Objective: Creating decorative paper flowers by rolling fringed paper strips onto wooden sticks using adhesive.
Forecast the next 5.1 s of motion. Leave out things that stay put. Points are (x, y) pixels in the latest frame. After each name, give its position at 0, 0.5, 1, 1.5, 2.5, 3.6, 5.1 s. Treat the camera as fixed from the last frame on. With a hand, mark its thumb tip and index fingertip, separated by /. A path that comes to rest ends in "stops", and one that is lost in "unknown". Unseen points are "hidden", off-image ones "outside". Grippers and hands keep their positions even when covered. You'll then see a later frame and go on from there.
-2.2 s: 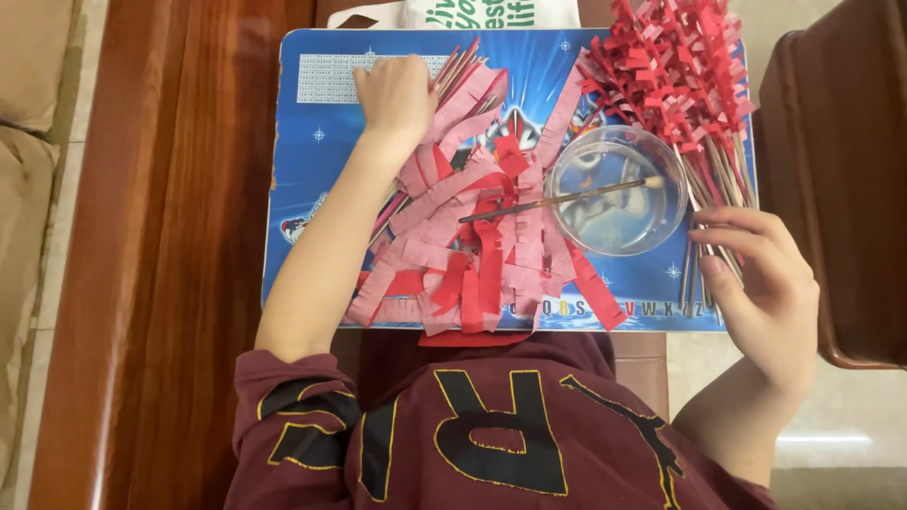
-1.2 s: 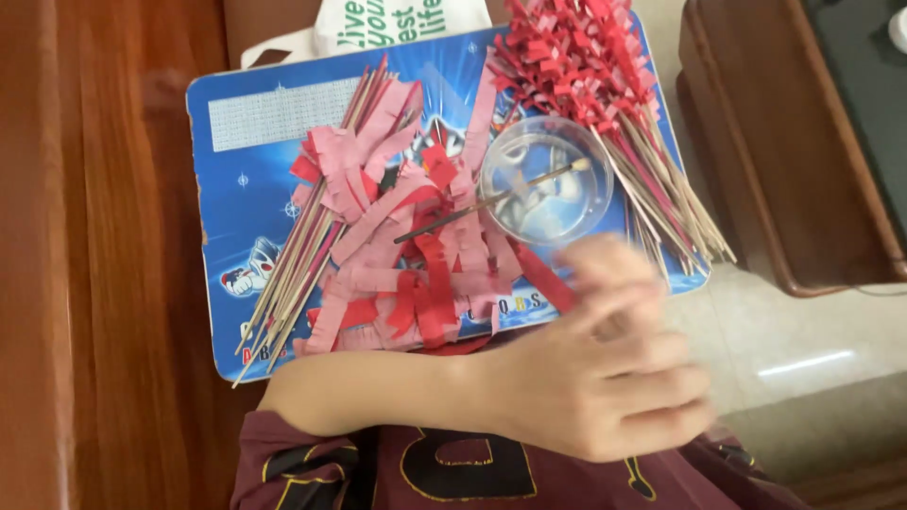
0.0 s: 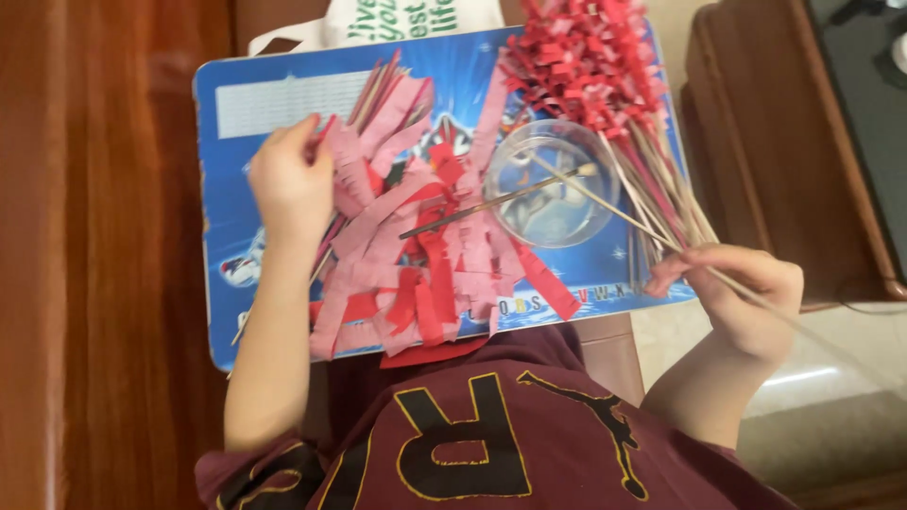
thin wooden stick: (723, 276) (580, 172) (615, 172) (618, 155) (557, 125) (580, 133) (541, 132)
red fringed paper strip: (337, 149) (349, 146) (325, 123) (405, 171) (527, 254) (432, 171) (497, 125)
left hand: (326, 143)/(318, 119) (345, 128)/(337, 127) (321, 93)/(312, 85) (405, 115)/(389, 107) (532, 214)/(545, 178) (459, 84)/(460, 65) (509, 25)/(510, 40)
right hand: (696, 268)/(688, 257) (591, 193)/(572, 186) (653, 202)/(625, 194) (601, 199)/(589, 193) (550, 206)/(558, 192) (592, 227)/(600, 193) (568, 235)/(566, 212)

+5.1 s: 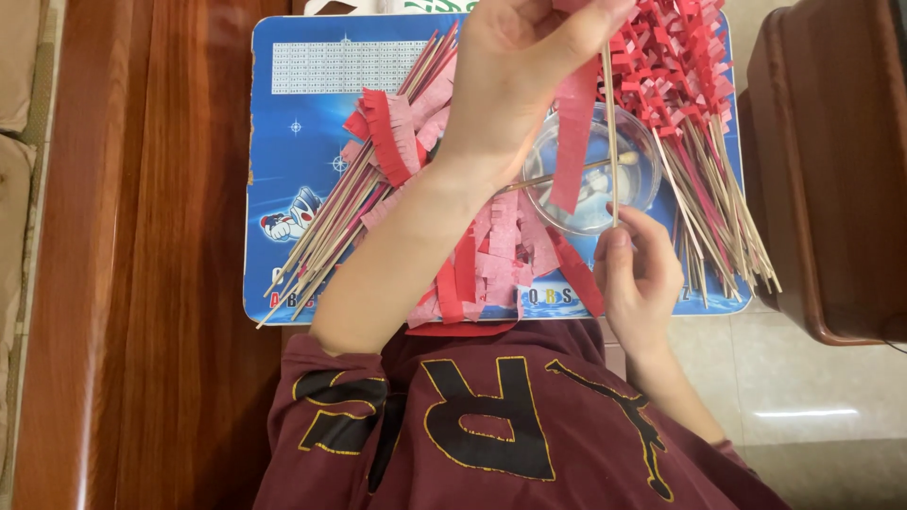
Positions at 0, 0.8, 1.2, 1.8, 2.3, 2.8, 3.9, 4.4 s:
red fringed paper strip: (574, 111) (595, 105) (595, 107) (577, 83) (555, 104) (545, 119) (563, 100) (552, 118)
left hand: (608, 6)/(604, 22) (615, 1)/(616, 2) outside/(610, 23) (599, 6)/(604, 17) (570, 2)/(579, 32) outside/(557, 42) (574, 5)/(560, 57) (593, 18)/(589, 26)
right hand: (616, 234)/(616, 211) (601, 243)/(603, 219) (599, 245)/(604, 220) (603, 242)/(607, 219) (613, 244)/(611, 219) (617, 239)/(620, 212) (614, 238)/(617, 219) (608, 241)/(613, 229)

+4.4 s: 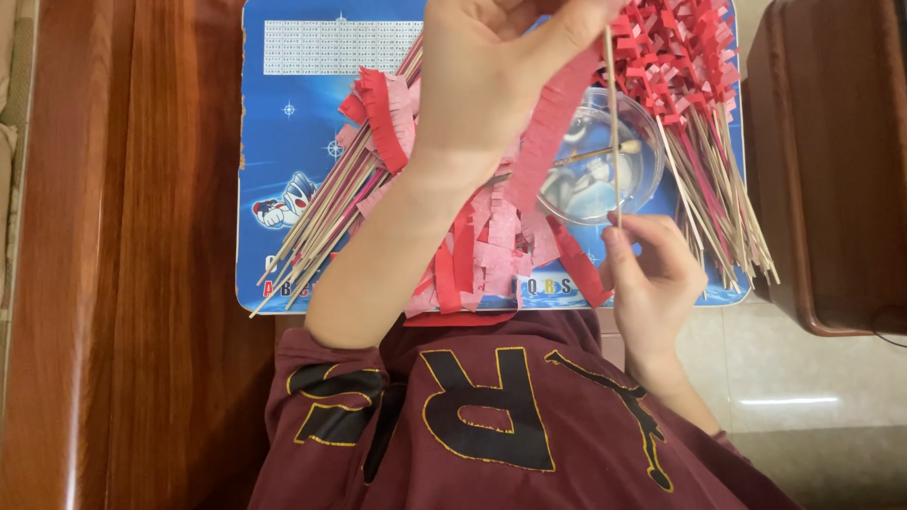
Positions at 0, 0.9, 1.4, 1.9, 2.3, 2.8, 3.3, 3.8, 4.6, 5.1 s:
thin wooden stick: (614, 125) (556, 151) (511, 161) (523, 143) (522, 146) (530, 147) (548, 139) (544, 142) (556, 147) (566, 151)
red fringed paper strip: (557, 106) (568, 51) (476, 116) (471, 92) (476, 88) (494, 83) (516, 86) (512, 84) (533, 90) (538, 88)
left hand: (602, 2)/(599, 10) (522, 27)/outside (439, 80)/(448, 60) (480, 90)/(480, 68) (478, 91)/(482, 64) (489, 94)/(454, 27) (512, 100)/(485, 30) (507, 101)/(476, 31) (534, 124)/(496, 39) (551, 134)/(513, 52)
right hand: (609, 235)/(614, 222) (589, 247)/(590, 227) (562, 250)/(559, 231) (579, 237)/(584, 222) (584, 241)/(574, 232) (570, 247)/(574, 244) (580, 243)/(592, 243) (586, 239)/(583, 230) (581, 243)/(584, 234) (589, 239)/(580, 224)

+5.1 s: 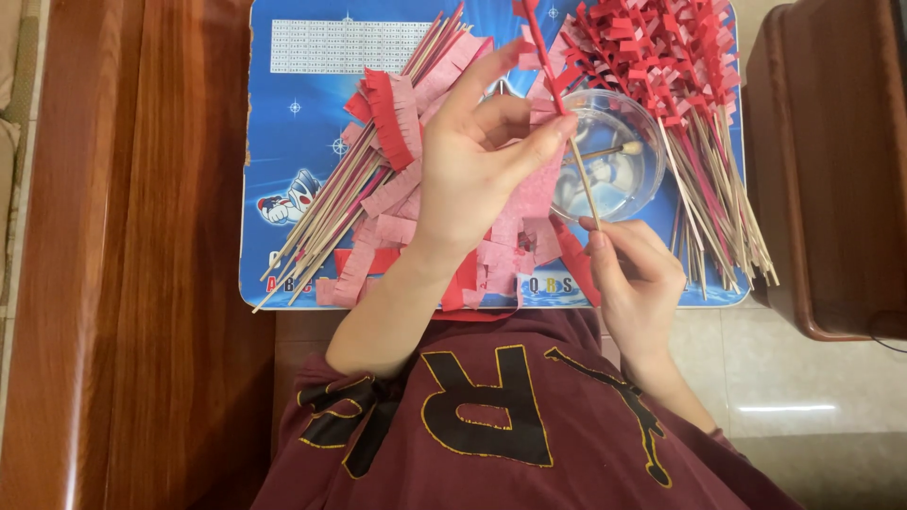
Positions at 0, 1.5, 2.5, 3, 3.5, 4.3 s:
red fringed paper strip: (548, 82) (571, 81) (552, 81) (527, 79) (527, 86) (531, 86)
left hand: (560, 129)/(524, 46) (573, 132)/(549, 51) (563, 143)/(535, 70) (540, 121)/(541, 102) (546, 129)/(554, 114) (555, 129)/(562, 115)
right hand: (594, 236)/(586, 221) (604, 231)/(599, 219) (654, 192)/(632, 183) (627, 178)/(609, 184) (722, 165)/(678, 185) (588, 226)/(602, 204)

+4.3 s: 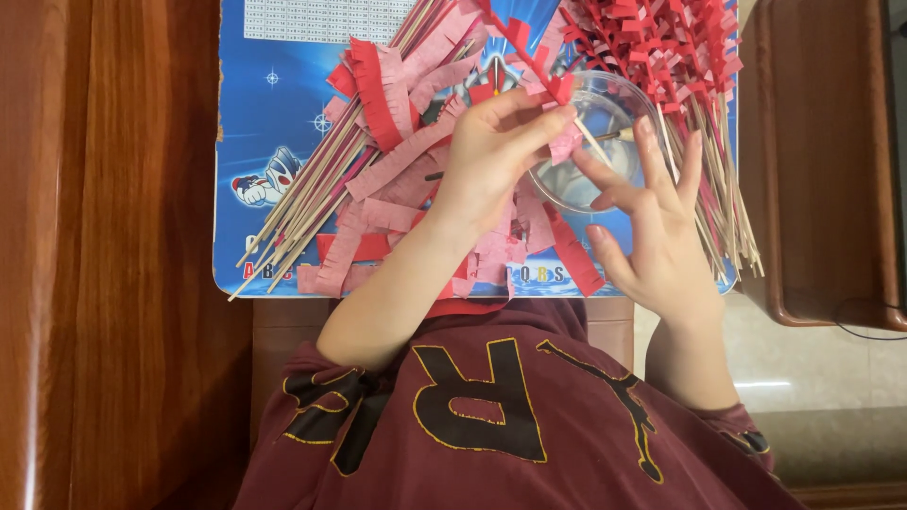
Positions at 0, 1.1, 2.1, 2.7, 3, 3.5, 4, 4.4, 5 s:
thin wooden stick: (584, 135) (581, 135) (585, 135) (581, 141) (596, 153) (599, 139) (588, 140) (590, 134) (610, 138)
red fringed paper strip: (536, 68) (545, 67) (553, 55) (562, 44) (581, 54) (595, 57) (598, 45) (598, 44) (635, 57)
left hand: (560, 115)/(566, 100) (552, 108)/(541, 58) (577, 133)/(583, 118) (577, 135)/(587, 123) (588, 142)/(599, 125) (599, 148)/(608, 126) (589, 140)/(606, 122) (597, 156)/(603, 120) (613, 165)/(615, 123)
right hand: (591, 217)/(607, 195) (607, 198)/(614, 180) (599, 197)/(610, 176) (587, 216)/(578, 191) (589, 218)/(590, 192) (590, 208)/(607, 180) (582, 217)/(590, 189) (584, 218)/(592, 189) (681, 225)/(691, 150)

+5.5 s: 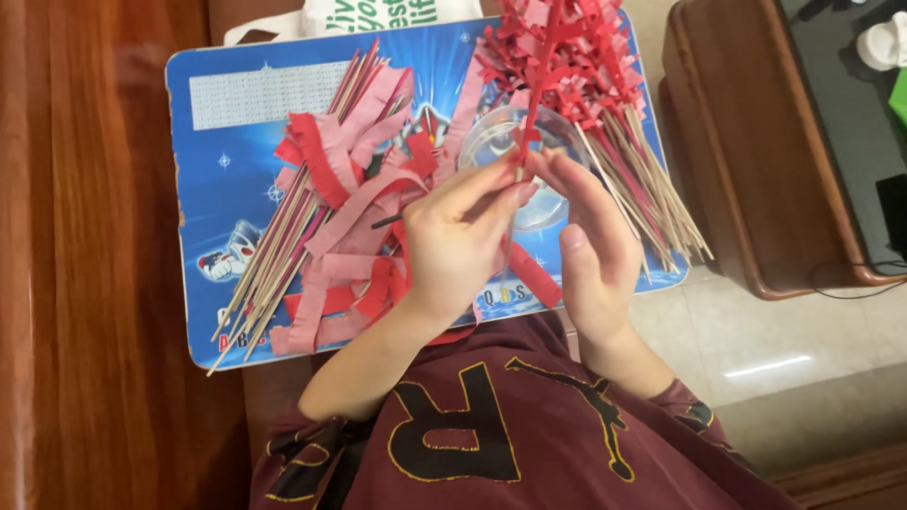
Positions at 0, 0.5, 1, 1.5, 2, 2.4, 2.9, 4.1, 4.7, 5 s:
thin wooden stick: (524, 156) (534, 156) (534, 161) (536, 159) (473, 149) (718, 84) (650, 129) hidden hidden hidden
red fringed paper strip: (541, 74) (569, 74) (562, 81) (559, 81) (439, 71) (714, 37) (631, 57) hidden hidden hidden
left hand: (522, 187)/(514, 154) (524, 191)/(523, 166) (524, 196)/(529, 167) (525, 194)/(532, 165) (473, 163)/(482, 131) (470, 159)/(479, 112) (469, 160)/(478, 116) (279, 179)/(271, 166) (294, 187)/(289, 172) (299, 186)/(292, 177)
right hand: (568, 230)/(565, 159) (595, 210)/(576, 147) (607, 206)/(578, 144) (606, 200)/(577, 131) (515, 232)/(522, 196) (719, 156)/(722, 149) (664, 169)/(670, 157) (661, 183)/(654, 167) (633, 197)/(627, 180) (633, 202)/(628, 186)

